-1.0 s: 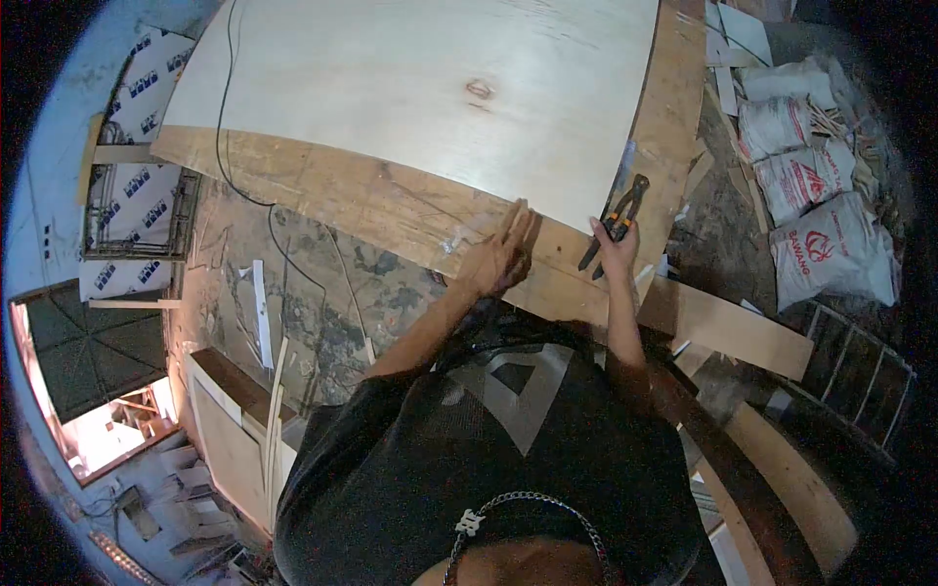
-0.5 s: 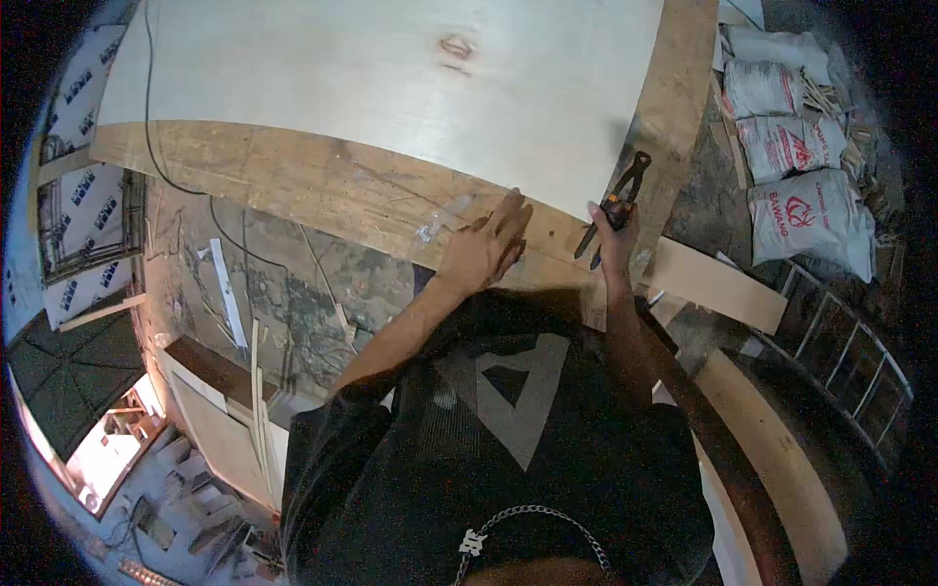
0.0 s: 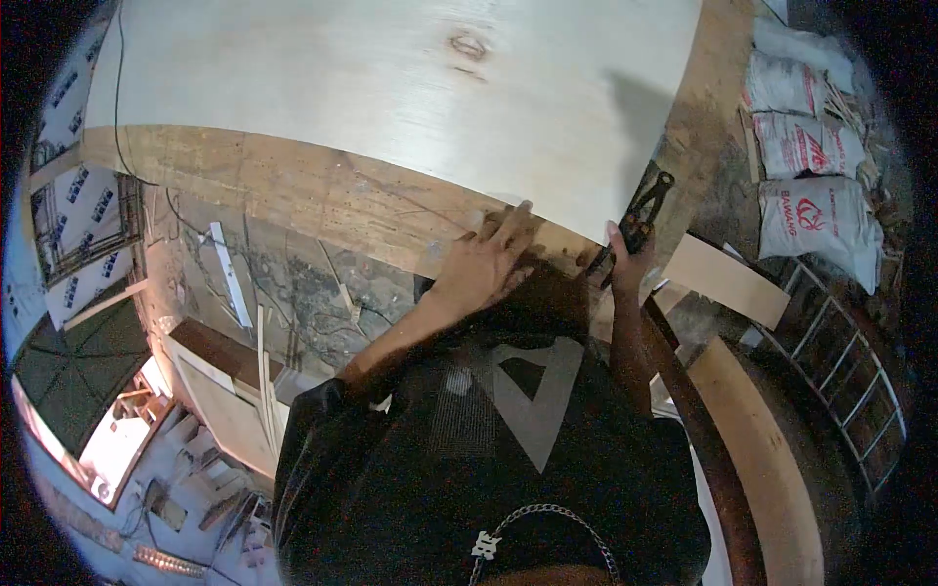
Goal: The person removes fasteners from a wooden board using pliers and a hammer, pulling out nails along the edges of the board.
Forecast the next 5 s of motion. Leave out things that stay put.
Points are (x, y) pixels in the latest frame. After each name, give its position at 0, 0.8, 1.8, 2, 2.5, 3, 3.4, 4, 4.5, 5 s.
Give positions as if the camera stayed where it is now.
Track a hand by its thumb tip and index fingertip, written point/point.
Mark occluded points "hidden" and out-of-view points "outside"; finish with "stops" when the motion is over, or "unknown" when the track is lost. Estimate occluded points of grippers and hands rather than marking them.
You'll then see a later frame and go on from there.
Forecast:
black and orange pincer pliers: (636, 224) (631, 223) (629, 217) (629, 217) (630, 227) (597, 336) (604, 335) (646, 239) (655, 197) (673, 183)
left hand: (523, 261)/(534, 219) (526, 254)/(529, 204) (408, 220)/(400, 209) (408, 221)/(401, 210) (408, 222)/(402, 206) (442, 243)/(436, 223) (477, 239)/(474, 215) (636, 205)/(630, 154) (629, 194)/(623, 156) (626, 200)/(623, 158)
right hand: (613, 222)/(629, 213) (611, 218)/(628, 217) (613, 211)/(628, 214) (615, 212)/(628, 204) (621, 218)/(628, 217) (582, 340)/(602, 337) (584, 341)/(607, 341) (641, 258)/(647, 247) (656, 231)/(666, 205) (667, 221)/(680, 193)

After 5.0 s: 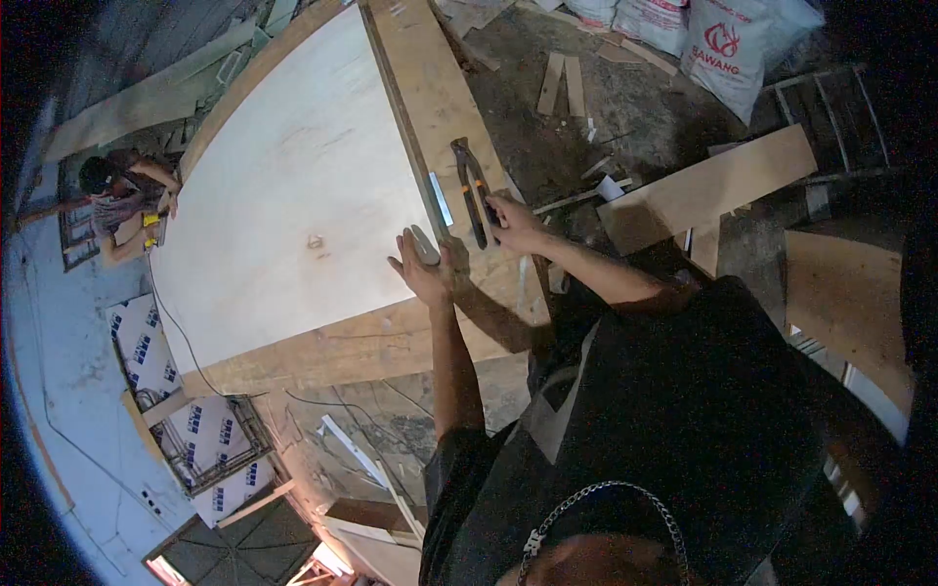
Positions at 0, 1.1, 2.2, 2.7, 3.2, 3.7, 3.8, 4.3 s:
black and orange pincer pliers: (475, 193) (462, 204) (458, 162) (430, 126) stops
left hand: (445, 244)/(407, 227) (463, 205)/(437, 197) (466, 200)/(445, 198) (465, 78)/(448, 74) (425, 22)/(405, 25) (384, 28)/(363, 51) (385, 31)/(363, 52) (389, 35)/(365, 58)
right hand: (486, 225)/(483, 194) (486, 232)/(465, 211) (472, 173)/(475, 169) (474, 53)/(468, 49) (645, 20)/(646, 26) outside outside outside

